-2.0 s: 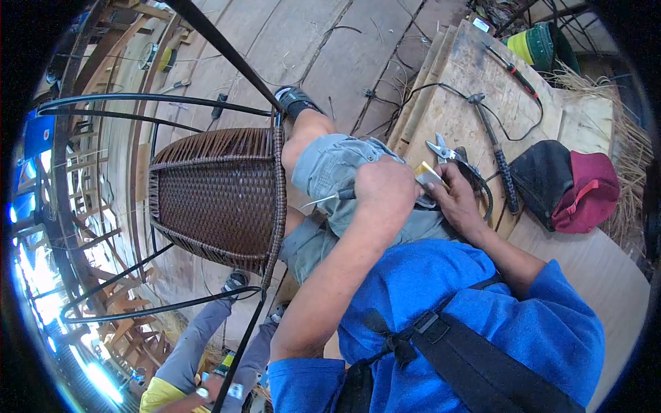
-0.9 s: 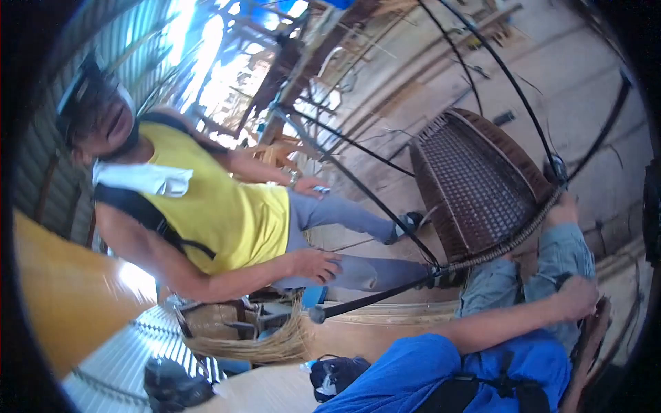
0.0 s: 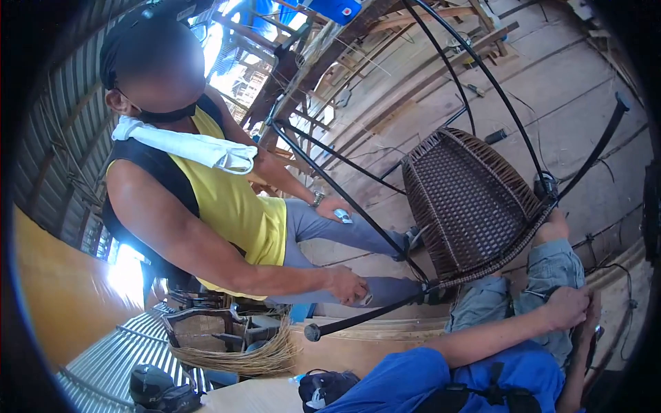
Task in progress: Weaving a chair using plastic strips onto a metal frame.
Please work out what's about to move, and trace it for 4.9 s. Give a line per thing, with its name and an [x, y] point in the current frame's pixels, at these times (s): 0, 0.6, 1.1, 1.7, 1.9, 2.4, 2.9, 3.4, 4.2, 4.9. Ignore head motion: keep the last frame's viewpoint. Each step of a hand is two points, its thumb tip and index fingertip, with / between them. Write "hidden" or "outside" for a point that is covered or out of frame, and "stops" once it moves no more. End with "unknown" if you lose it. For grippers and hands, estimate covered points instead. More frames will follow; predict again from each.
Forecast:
metal weaving awl with dark handle: hidden [525, 290] [521, 294] [521, 293] [520, 296] [506, 304] [492, 312] stops
left hand: [580, 316]/[579, 308] [566, 310]/[569, 303] [560, 308]/[568, 301] [562, 332]/[563, 317] [562, 334]/[562, 316] [555, 322]/[564, 299] [488, 280]/[499, 287] [488, 272]/[495, 282] [492, 271]/[499, 280] [493, 271]/[500, 280]
right hand: [588, 298]/[583, 290] [572, 336]/[576, 324] [566, 304]/[572, 290] [617, 317]/[621, 312] [600, 304]/[604, 298] [571, 212]/[568, 207] [546, 169]/[543, 166] [630, 297]/[634, 294] [630, 279]/[638, 278] unknown

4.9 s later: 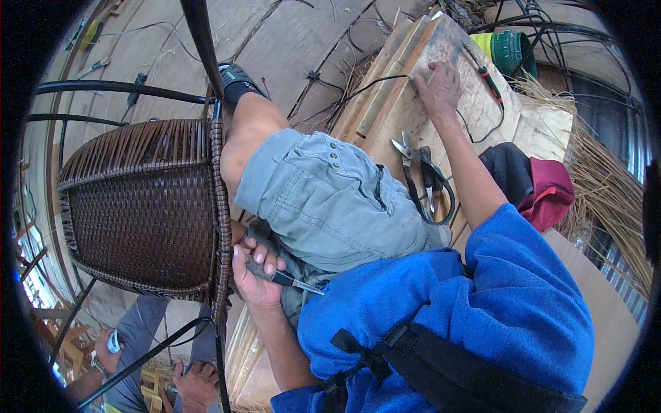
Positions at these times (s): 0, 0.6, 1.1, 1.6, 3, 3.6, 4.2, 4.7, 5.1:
brown woven chair with black metal frame: [143, 217] [143, 217] [143, 217] [143, 217] [143, 217] [147, 228] [152, 215] [152, 203] [153, 193]
metal weaving awl with dark handle: [283, 279] [283, 277] [283, 278] [292, 292] [291, 348] [224, 402] [233, 401] [231, 397] [227, 390]
left hand: [233, 247]/[250, 244] [233, 246]/[250, 242] [234, 250]/[252, 245] [235, 272]/[250, 262] [267, 344]/[271, 339] outside/[198, 396] [180, 356]/[199, 358] [185, 353]/[202, 359] [184, 351]/[201, 356]
right hand: [413, 76]/[434, 65] [415, 78]/[417, 71] [429, 69]/[434, 64] [449, 112]/[458, 106] [224, 137]/[218, 128] outside/[188, 31] outside/[210, 86] outside/[269, 0] outside

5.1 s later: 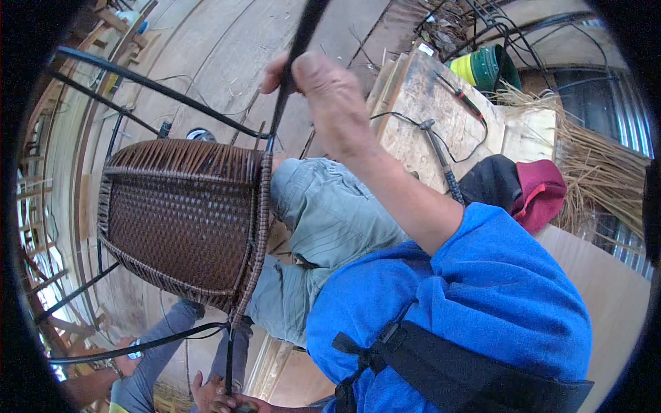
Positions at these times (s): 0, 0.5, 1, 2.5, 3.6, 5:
metal weaving awl with dark handle: [242, 409] [238, 411] [241, 412] [287, 334] [287, 328] [287, 318]
left hand: [202, 370]/[218, 376] [196, 369]/[213, 375] [200, 374]/[217, 380] [290, 325]/[292, 326] [291, 318]/[292, 321] [291, 308]/[293, 314]
right hand: [301, 70]/[269, 76] [405, 155]/[407, 142] [433, 153]/[440, 141] [308, 221]/[306, 214] [307, 219]/[304, 211] [283, 230]/[279, 222]

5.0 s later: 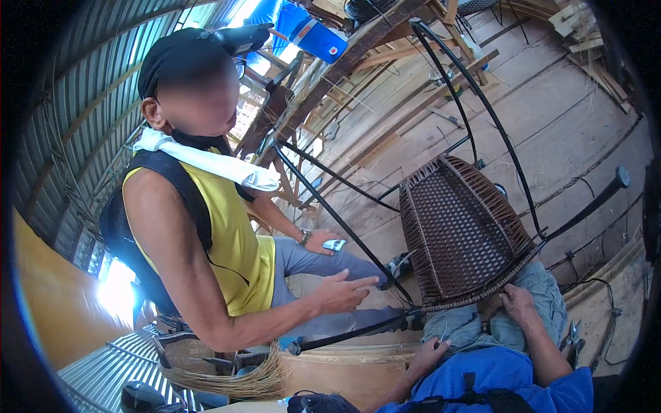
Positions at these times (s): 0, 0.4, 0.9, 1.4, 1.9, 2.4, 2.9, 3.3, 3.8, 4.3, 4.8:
metal weaving awl with dark handle: [437, 344] [429, 345] [428, 341] [427, 343] [518, 317] [567, 292] [562, 288] [520, 312] [436, 337] [420, 337] [424, 335]
left hand: [448, 341]/[441, 347] [441, 343]/[438, 347] [439, 340]/[434, 346] [438, 342]/[433, 347] [523, 324]/[522, 319] [571, 297]/[564, 296] [568, 293]/[560, 294] [531, 317]/[527, 319] [447, 341]/[440, 338] [431, 333]/[426, 341] [436, 333]/[430, 338]
right hand: [502, 297]/[504, 291] [529, 294]/[530, 291] [594, 317]/[603, 302] [604, 307]/[609, 300] [612, 306]/[618, 299] [608, 299]/[610, 298] [606, 301]/[609, 301] [604, 303]/[609, 302] [597, 272]/[603, 265] [533, 282]/[535, 282] [544, 273]/[542, 271]

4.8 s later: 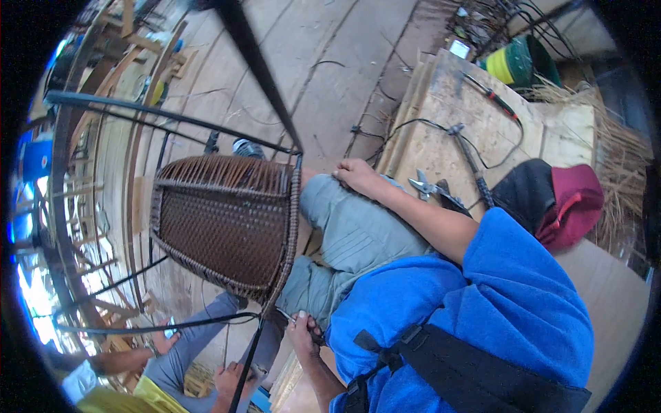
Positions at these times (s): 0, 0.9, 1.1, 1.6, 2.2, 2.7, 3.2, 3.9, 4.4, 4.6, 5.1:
brown woven chair with black metal frame: [224, 227] [224, 227] [224, 227] [224, 227] [224, 227] [224, 232] [228, 225] [229, 232] [227, 231] [224, 236] [265, 207]
metal weaving awl with dark handle: [297, 322] [302, 328] [304, 328] [301, 328] [280, 349] [261, 353] [265, 350] [270, 356] [270, 351] [280, 359] [301, 335]
left hand: [303, 311]/[305, 318] [289, 315]/[301, 318] [288, 313]/[302, 317] [286, 314]/[301, 319] [268, 335]/[269, 333] [251, 338]/[249, 341] [239, 349]/[246, 342] [253, 346]/[251, 343] [258, 340]/[254, 338] [266, 345]/[263, 341] [276, 320]/[282, 309]
right hand: [336, 172]/[334, 171] [385, 172]/[382, 169] [381, 188]/[380, 183] [384, 182]/[383, 177] [273, 60]/[259, 47] [247, 50]/[229, 110] [229, 49]/[220, 113] [324, 19]/[285, 50] outside/[264, 42] outside/[282, 16] [281, 243]/[277, 241]

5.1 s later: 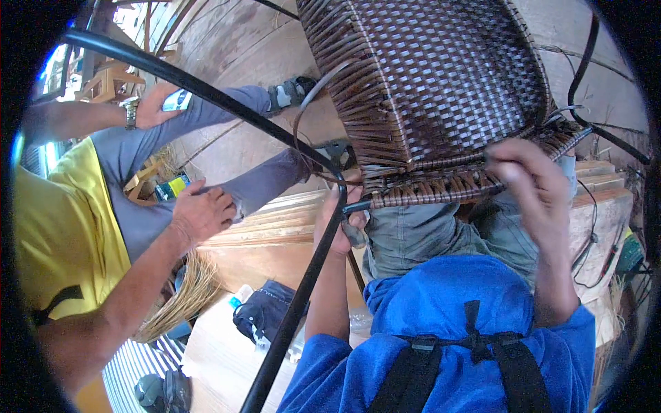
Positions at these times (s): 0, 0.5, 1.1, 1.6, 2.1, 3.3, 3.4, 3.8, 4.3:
brown woven chair with black metal frame: [444, 77] [458, 86] [464, 93] [465, 104] [457, 116] stops
metal weaving awl with dark handle: [349, 229] [366, 227] [364, 180] [360, 180] [287, 233] [360, 153] [360, 148] [356, 120] [346, 156]
loose brown plastic weaving strip: [308, 101] [377, 109] [474, 154] [459, 191] [476, 138] [432, 104] [435, 108] [386, 103] [424, 181]
left hand: [336, 187]/[353, 182] [359, 187]/[369, 192] [375, 182]/[373, 196] [375, 181]/[369, 199] [300, 227]/[314, 237] [380, 162]/[374, 159] [379, 157]/[373, 151] [388, 128]/[377, 125] [368, 165]/[354, 155]
right hand: [514, 172]/[505, 158] [333, 168]/[333, 159] [432, 161]/[434, 189] [417, 166]/[438, 186] [441, 163]/[440, 171] [487, 101]/[483, 102] [475, 118]/[470, 108] [434, 140]/[418, 124] [460, 165]/[453, 159]

